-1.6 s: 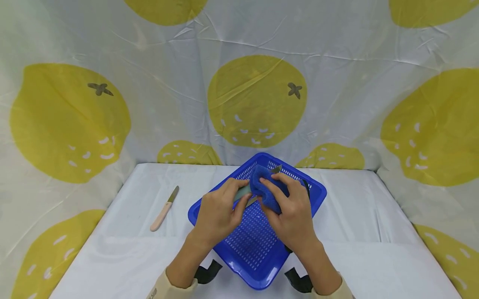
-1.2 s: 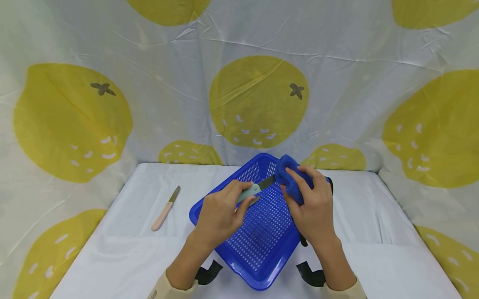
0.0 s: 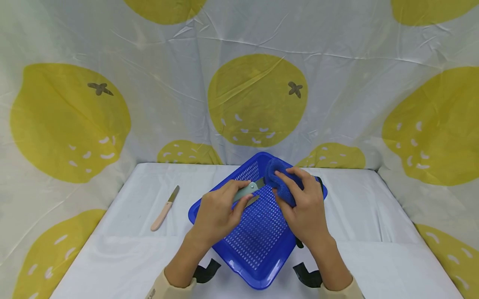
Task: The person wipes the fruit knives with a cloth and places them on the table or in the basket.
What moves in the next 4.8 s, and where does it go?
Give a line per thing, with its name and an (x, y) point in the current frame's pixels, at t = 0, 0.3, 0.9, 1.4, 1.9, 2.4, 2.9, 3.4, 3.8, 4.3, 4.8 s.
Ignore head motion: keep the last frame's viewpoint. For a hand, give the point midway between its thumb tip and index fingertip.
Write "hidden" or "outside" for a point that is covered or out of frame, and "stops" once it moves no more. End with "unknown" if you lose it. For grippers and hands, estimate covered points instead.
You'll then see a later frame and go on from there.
light blue-handled fruit knife: (253, 187) (255, 186) (245, 190) (250, 188) (250, 188) (245, 190) (251, 187) (248, 183) (245, 180) (247, 184) (237, 196)
blue cloth: (283, 180) (293, 176) (266, 188) (283, 178) (282, 180) (265, 190) (282, 179) (299, 174) (293, 176) (274, 187) (263, 192)
right hand: (271, 184) (280, 180) (254, 194) (272, 182) (269, 185) (253, 195) (271, 183) (286, 176) (281, 180) (261, 193) (251, 196)

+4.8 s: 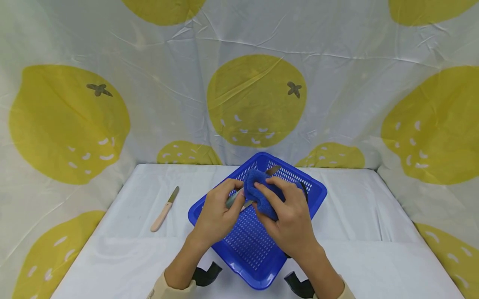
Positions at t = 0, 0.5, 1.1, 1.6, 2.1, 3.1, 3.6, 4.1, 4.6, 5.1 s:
light blue-handled fruit knife: (237, 196) (250, 189) (235, 196) (248, 188) (249, 187) (249, 189) (249, 188) (234, 197) (250, 188) (249, 187)
blue cloth: (263, 192) (281, 181) (263, 192) (270, 188) (285, 179) (277, 183) (283, 180) (261, 192) (276, 183) (308, 172)
right hand: (251, 197) (269, 182) (252, 197) (258, 191) (273, 182) (265, 186) (269, 186) (249, 197) (263, 186) (293, 174)

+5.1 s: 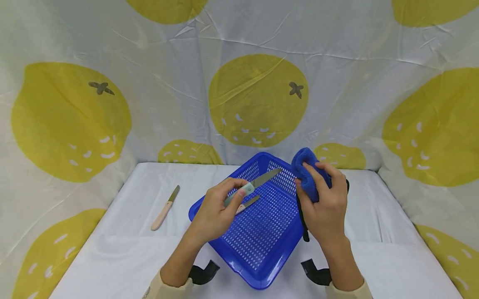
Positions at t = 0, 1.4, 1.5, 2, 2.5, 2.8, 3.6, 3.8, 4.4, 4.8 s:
light blue-handled fruit knife: (250, 187) (252, 190) (252, 189) (251, 188) (248, 212) stops
pink-handled fruit knife: (166, 207) (166, 207) (166, 207) (166, 207) (166, 207) (166, 207) (169, 206) (169, 206) (169, 204) (182, 184)
blue cloth: (309, 172) (325, 168) (328, 167) (320, 169) (317, 170) (312, 173) (308, 175) (308, 175) (304, 178) (299, 178)
left hand: (242, 190) (244, 192) (244, 192) (245, 192) (255, 205) (245, 200) (176, 199) (169, 201) (161, 209) (175, 190)
right hand: (294, 174) (312, 169) (317, 168) (310, 171) (306, 174) (301, 176) (297, 179) (297, 180) (292, 181) (287, 183)

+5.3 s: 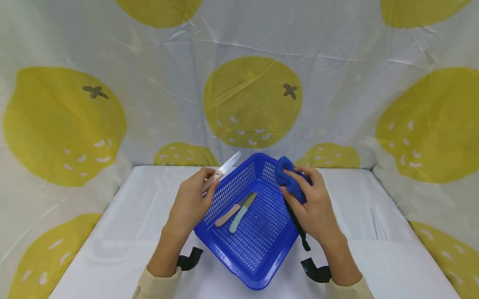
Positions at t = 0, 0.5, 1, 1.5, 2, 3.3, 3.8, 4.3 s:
pink-handled fruit knife: (217, 175) (244, 185) (242, 190) (243, 192) (250, 193) (245, 194) (250, 192) (247, 186)
blue cloth: (290, 178) (279, 182) (266, 190) (265, 192) (286, 179) (267, 189) (290, 177) (280, 180)
left hand: (213, 180) (237, 190) (241, 191) (241, 195) (244, 197) (242, 196) (244, 197) (241, 192)
right hand: (279, 184) (268, 189) (255, 196) (253, 198) (273, 182) (254, 194) (277, 180) (267, 186)

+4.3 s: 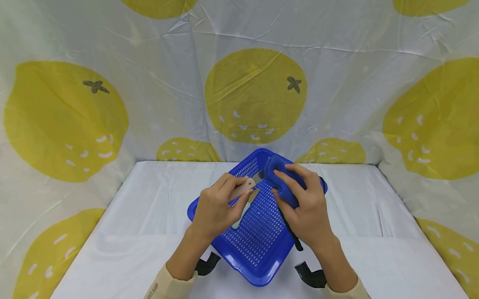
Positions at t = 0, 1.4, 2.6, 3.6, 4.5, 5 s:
blue cloth: (283, 178) (282, 179) (295, 173) (280, 177) (292, 174) (265, 188)
right hand: (270, 183) (268, 183) (281, 174) (268, 180) (279, 178) (252, 192)

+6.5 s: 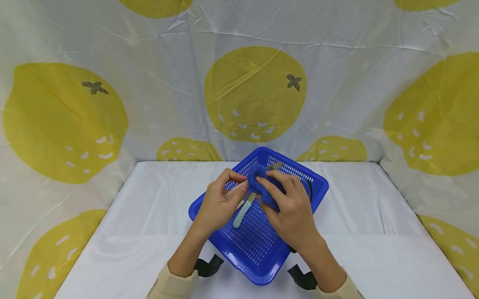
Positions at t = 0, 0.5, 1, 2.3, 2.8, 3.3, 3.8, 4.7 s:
blue cloth: (266, 185) (292, 173) (269, 184) (280, 178) (272, 182) (299, 170) (265, 186) (307, 167)
right hand: (254, 190) (278, 176) (256, 191) (265, 184) (258, 187) (284, 172) (253, 190) (294, 168)

